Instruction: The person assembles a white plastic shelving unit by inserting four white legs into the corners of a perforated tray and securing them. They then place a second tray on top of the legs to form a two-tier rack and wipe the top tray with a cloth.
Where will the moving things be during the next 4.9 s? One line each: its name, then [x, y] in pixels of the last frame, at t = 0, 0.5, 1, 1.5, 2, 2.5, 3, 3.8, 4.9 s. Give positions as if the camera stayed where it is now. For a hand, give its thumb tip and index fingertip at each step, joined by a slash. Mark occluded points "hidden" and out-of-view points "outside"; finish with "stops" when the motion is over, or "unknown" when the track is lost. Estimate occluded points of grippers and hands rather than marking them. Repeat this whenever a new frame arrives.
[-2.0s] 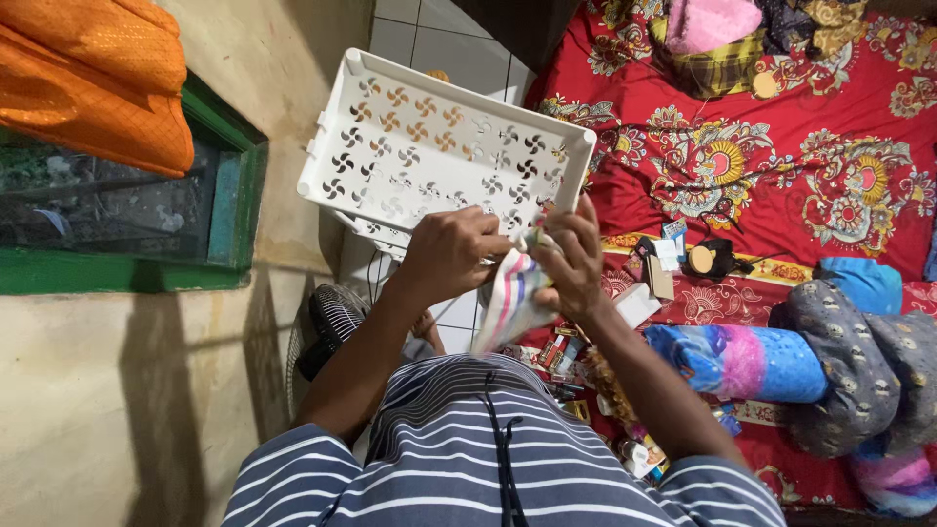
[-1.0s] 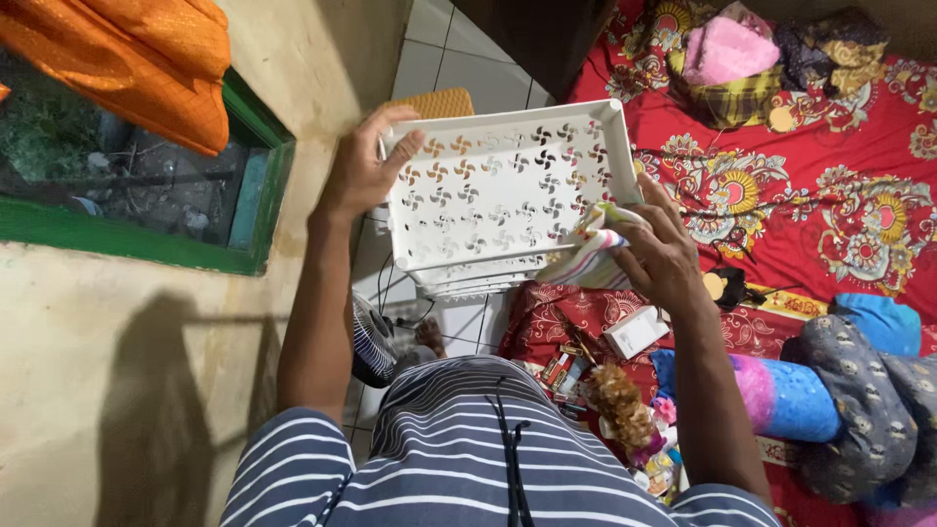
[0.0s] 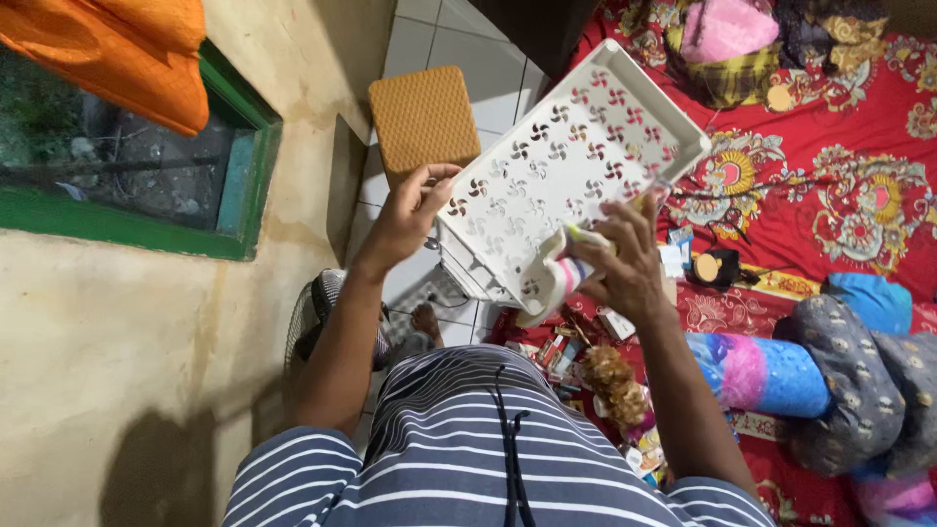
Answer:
white plastic tiered rack: [564, 173] [533, 165] [513, 163] [516, 168] [466, 158] [444, 157] stops
white cloth with colorful stripes: [559, 274] [589, 263] [611, 258] [584, 282] [609, 298] [541, 309] [552, 309] stops
left hand: [448, 186]/[460, 178] [467, 201]/[475, 199] [463, 213]/[473, 210] [476, 213]/[482, 202] [536, 304]/[535, 260] [510, 284]/[503, 268] [509, 286]/[501, 271] [505, 306]/[505, 264] [502, 285]/[502, 267]
right hand: [559, 291]/[571, 244] [582, 239]/[573, 222] [543, 275]/[565, 270] [597, 233]/[592, 247] [609, 253]/[610, 238] [523, 281]/[519, 248] [527, 282]/[529, 261] stops

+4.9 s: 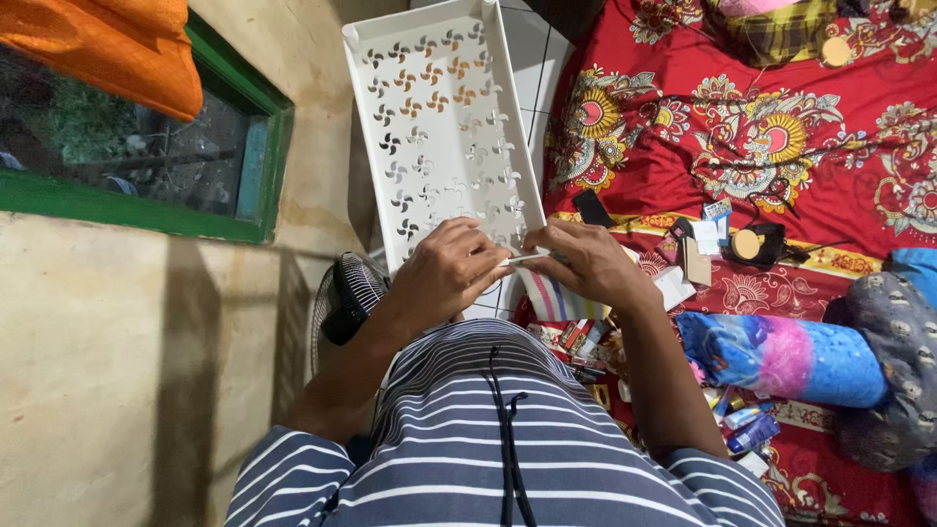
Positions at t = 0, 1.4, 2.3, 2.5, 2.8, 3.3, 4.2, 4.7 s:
white plastic tiered rack: [442, 135] [433, 144] [450, 143] [450, 144] [451, 150] [449, 152] [452, 152] [453, 146]
white cloth with colorful stripes: [556, 294] [574, 262] [545, 296] [544, 296] [550, 296] [550, 300] [541, 292] [552, 276]
left hand: [504, 273]/[504, 254] [527, 264]/[541, 238] [536, 270]/[550, 244] [541, 270]/[556, 243] [544, 267]/[558, 241] [537, 252]/[549, 224] [529, 255]/[539, 229] [530, 257]/[538, 206]
right hand: [530, 265]/[532, 246] [666, 219]/[624, 205] [564, 233]/[563, 217] [563, 236]/[563, 226] [573, 236]/[577, 226] [569, 239]/[576, 231] [531, 273]/[535, 253] [545, 259]/[547, 229]

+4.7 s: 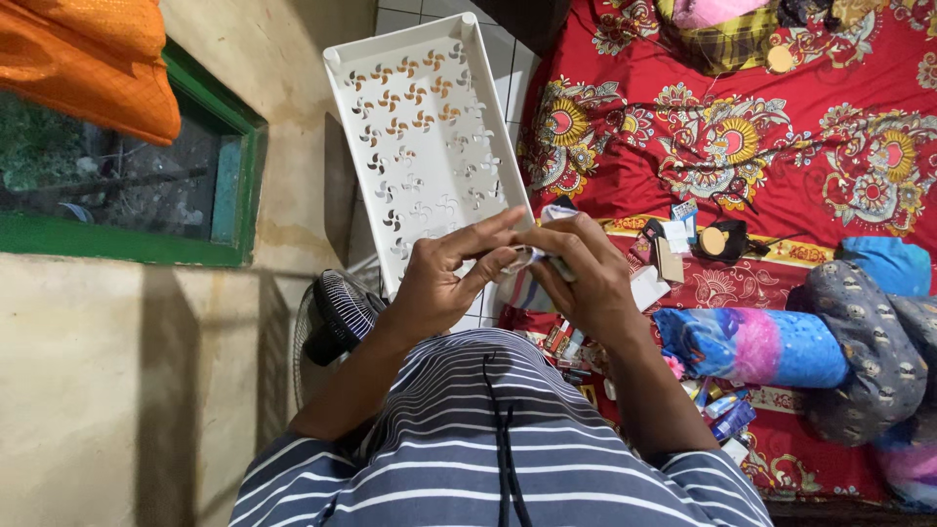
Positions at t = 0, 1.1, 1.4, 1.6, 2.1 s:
white cloth with colorful stripes: [534, 278] [634, 250] [603, 267] stops
left hand: [512, 260]/[517, 210] [478, 291]/[473, 274] stops
right hand: [527, 261]/[527, 232] [535, 288]/[518, 257] [522, 286]/[518, 267] stops

